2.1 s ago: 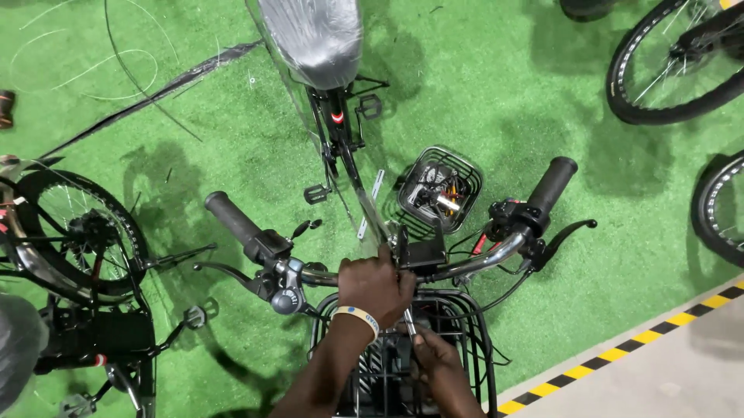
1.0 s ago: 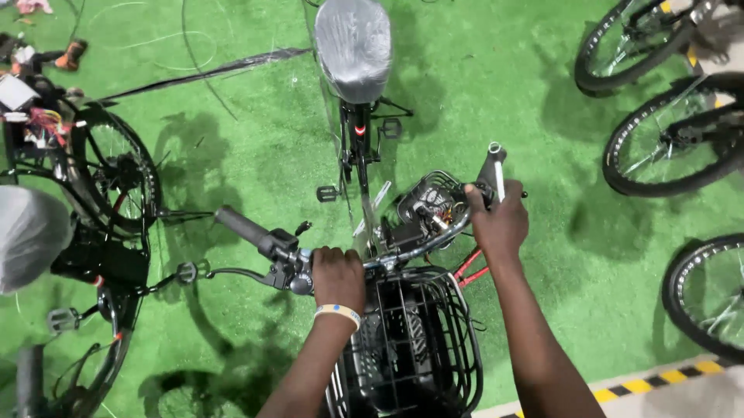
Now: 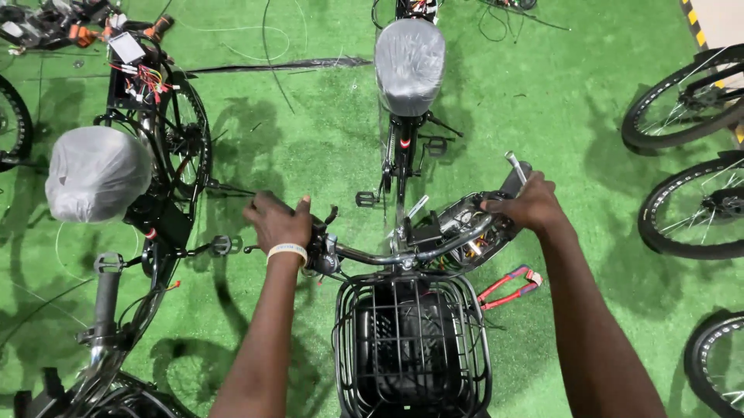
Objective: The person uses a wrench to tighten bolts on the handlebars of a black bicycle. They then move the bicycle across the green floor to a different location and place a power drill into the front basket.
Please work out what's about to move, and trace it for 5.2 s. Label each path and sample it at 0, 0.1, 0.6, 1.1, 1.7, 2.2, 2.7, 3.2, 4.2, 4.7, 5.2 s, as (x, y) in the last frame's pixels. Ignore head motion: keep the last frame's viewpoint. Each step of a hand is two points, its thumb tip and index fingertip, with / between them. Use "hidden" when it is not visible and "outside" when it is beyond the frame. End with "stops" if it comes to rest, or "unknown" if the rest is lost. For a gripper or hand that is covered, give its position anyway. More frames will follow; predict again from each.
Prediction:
black bicycle with front basket: (401, 209) (396, 207) (405, 203) (410, 200) (415, 206) (422, 208) (425, 201) (410, 199) stops
silver ring wrench: (520, 173) (518, 166) (545, 165) (565, 187) (568, 182) (564, 176) (586, 194) (542, 174) (567, 184) (556, 173) (563, 181)
left hand: (310, 203)/(268, 199) (315, 202)/(270, 193) (312, 192)/(288, 191) (319, 185)/(297, 177) (331, 191)/(300, 183) (332, 198)/(296, 189) (347, 184)/(318, 171) (304, 193)/(275, 187) (323, 188)/(297, 178) (322, 199)/(288, 189) (327, 190)/(297, 182)
right hand: (488, 209)/(525, 184) (482, 206)/(530, 176) (515, 182)/(537, 179) (534, 203)/(555, 202) (538, 199)/(554, 200) (537, 196)/(552, 196) (550, 209)/(571, 210) (513, 191)/(531, 189) (534, 197)/(554, 198) (529, 191)/(546, 190) (531, 195)/(549, 196)

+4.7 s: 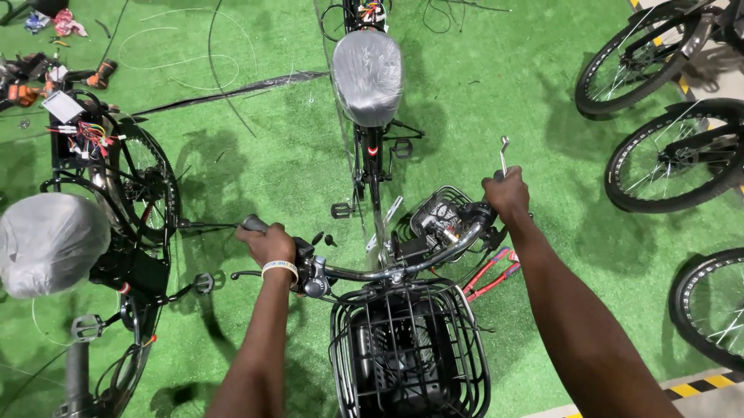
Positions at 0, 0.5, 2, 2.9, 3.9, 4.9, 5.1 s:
black bicycle with front basket: (378, 211) (372, 211) (411, 220) (460, 218) (478, 149) (444, 159) (441, 164)
silver ring wrench: (505, 163) (512, 170) (535, 175) (519, 191) (554, 131) (325, 261) (315, 268)
left hand: (280, 230)/(245, 226) (284, 220)/(254, 217) (342, 280)/(337, 244) (548, 353)/(529, 343) (509, 198)/(515, 194) (519, 199)/(512, 207) (527, 195)/(520, 202)
right hand: (482, 185)/(499, 180) (485, 189)/(503, 186) (515, 195)/(533, 180) (527, 200)/(526, 202) (566, 139)/(562, 142) (332, 249)/(323, 245) (329, 260)/(323, 256)

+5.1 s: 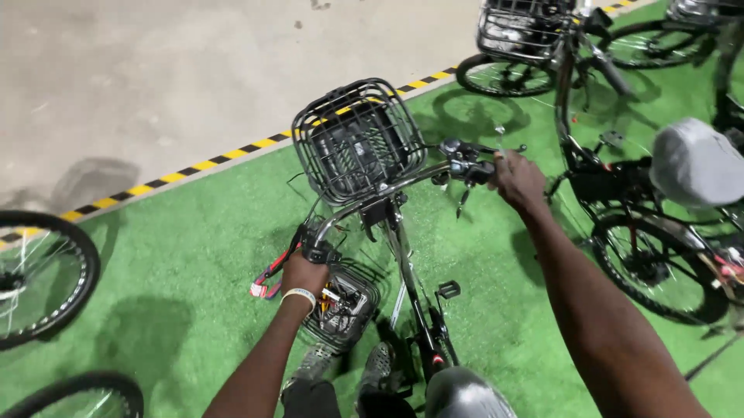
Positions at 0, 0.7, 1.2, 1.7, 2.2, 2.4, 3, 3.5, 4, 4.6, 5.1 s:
black bicycle with front basket: (412, 284) (430, 277) (427, 277) (429, 270) (445, 302) (440, 306) (428, 309) (435, 307) (468, 315) (497, 332) (490, 348)
silver ring wrench: (502, 147) (541, 178) (539, 167) (570, 173) (491, 289) (492, 299) (464, 294) (448, 288) (473, 249) (555, 286) (529, 289)
left hand: (321, 265)/(321, 264) (346, 251)/(338, 247) (346, 247)/(341, 244) (357, 224)/(354, 226) (378, 231)/(353, 234) (362, 251)/(344, 260) (331, 260)/(315, 268) (319, 248)/(301, 257) (446, 204)/(422, 210) (550, 210)/(522, 208) (507, 234)/(483, 234)
right hand: (494, 154)/(494, 168) (537, 176)/(537, 192) (533, 171)/(537, 185) (555, 174)/(545, 173) (490, 285)/(473, 285) (496, 297)/(478, 298) (456, 294)/(441, 295) (442, 292)/(438, 288) (473, 254)/(469, 248) (559, 283)/(553, 276) (526, 281)/(523, 285)

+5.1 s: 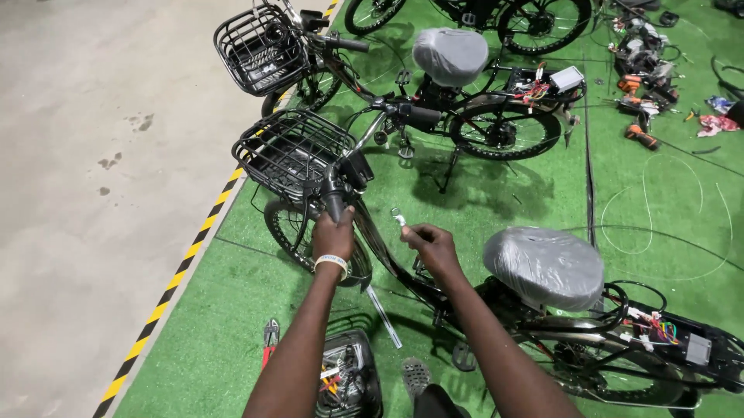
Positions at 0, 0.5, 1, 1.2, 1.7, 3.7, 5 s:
black bicycle with front basket: (436, 296) (415, 350) (382, 367) (383, 367) outside stops
silver ring wrench: (408, 232) (343, 320) (333, 411) outside outside hidden hidden
black wire basket of tools: (343, 377) (343, 377) (343, 377) (343, 377) (343, 377) outside outside
left hand: (356, 211)/(348, 225) (295, 319)/(291, 332) (250, 391)/(247, 402) (251, 385)/(246, 397) outside outside outside
right hand: (399, 230)/(404, 233) (346, 297)/(350, 292) (340, 384)/(340, 392) (344, 408)/(345, 416) outside outside outside

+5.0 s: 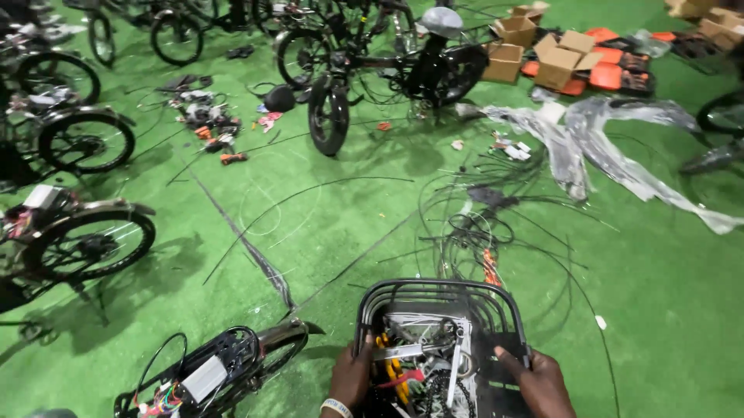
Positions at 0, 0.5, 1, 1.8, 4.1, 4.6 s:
black wire basket of tools: (439, 358) (354, 270) (272, 174) (195, 80) (134, 106) (140, 97)
grey and orange power drill: (205, 132) (205, 132) (205, 132) (205, 132) (174, 100) (162, 93)
left hand: (370, 336)/(375, 353) (294, 286)/(314, 305) (222, 193)/(242, 206) (163, 104)/(181, 111) (130, 127)/(140, 136) (128, 120)/(148, 123)
right hand: (498, 350)/(498, 355) (398, 248)/(401, 257) (306, 153)/(307, 157) (211, 65)/(215, 69) (173, 96)/(172, 99) (169, 98)/(155, 96)

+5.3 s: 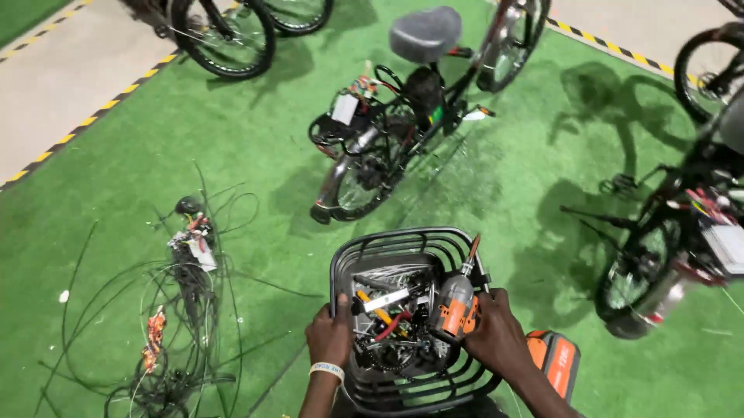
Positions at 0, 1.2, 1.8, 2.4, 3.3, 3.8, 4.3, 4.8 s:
black wire basket of tools: (410, 319) (306, 118) (377, 92) (390, 85) (422, 142) (430, 98) stops
grey and orange power drill: (477, 323) (337, 80) (432, 36) (423, 37) (434, 119) outside outside outside
left hand: (343, 294)/(347, 320) (251, 83)/(252, 111) (335, 48)/(325, 78) (367, 70)/(360, 81) (406, 135)/(410, 137) (422, 2)/(424, 4) outside outside
right hand: (478, 335)/(478, 318) (354, 124)/(369, 94) (416, 95)/(429, 90) (409, 82)/(418, 81) (420, 152)/(432, 154) (415, 22)/(434, 37) outside outside

